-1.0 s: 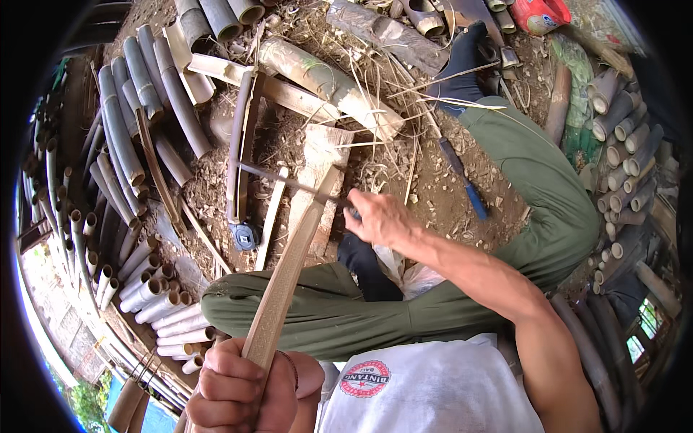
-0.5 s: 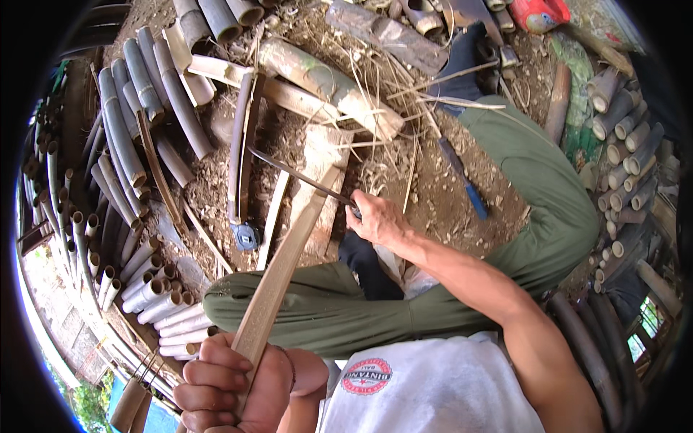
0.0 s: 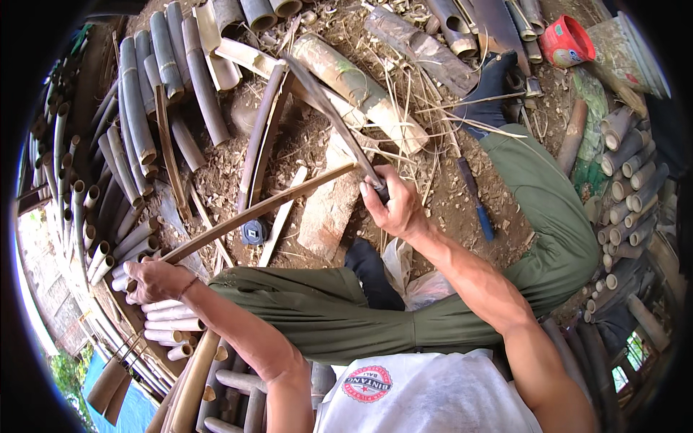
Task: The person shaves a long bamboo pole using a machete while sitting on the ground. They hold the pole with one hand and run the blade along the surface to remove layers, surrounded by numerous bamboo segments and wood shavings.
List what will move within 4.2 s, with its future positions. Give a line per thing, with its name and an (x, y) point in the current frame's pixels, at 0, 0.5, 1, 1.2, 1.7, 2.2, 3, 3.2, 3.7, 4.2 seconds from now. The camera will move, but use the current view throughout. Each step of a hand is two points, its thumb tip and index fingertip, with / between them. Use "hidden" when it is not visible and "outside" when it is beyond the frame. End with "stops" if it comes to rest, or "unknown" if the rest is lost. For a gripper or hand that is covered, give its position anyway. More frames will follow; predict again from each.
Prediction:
long shaved bamboo strip: (247, 215) (245, 222) (183, 269) (156, 265) (288, 195) (288, 195) (216, 201) (209, 194) stops
machete with wooden handle: (344, 132) (361, 151) (381, 156) (524, 138) (615, 240) (544, 186) (528, 164) stops
flat wooden chopping block: (330, 200) (330, 200) (330, 200) (330, 200) (330, 200) (330, 200) (330, 200) (330, 200) (330, 200) (303, 186)
pale bamboo slat: (283, 216) (283, 216) (283, 216) (283, 216) (283, 216) (283, 216) (218, 194) stops
left hand: (142, 258)/(130, 264) (122, 296)/(133, 276) (91, 318)/(102, 302) (106, 189)/(124, 186) (291, 210)/(275, 198) (291, 233)/(275, 223) (223, 215)/(206, 196) (256, 190)/(223, 181) (275, 222)/(236, 209) (299, 247)/(272, 207)
right hand: (365, 185)/(372, 178) (376, 187)/(387, 187) (391, 196)/(396, 196) (523, 196)/(529, 165) (595, 264)/(601, 262) (524, 220)/(540, 213) (488, 214)/(498, 202) (492, 228)/(502, 219) (425, 149)/(444, 122) (459, 114)/(478, 106)

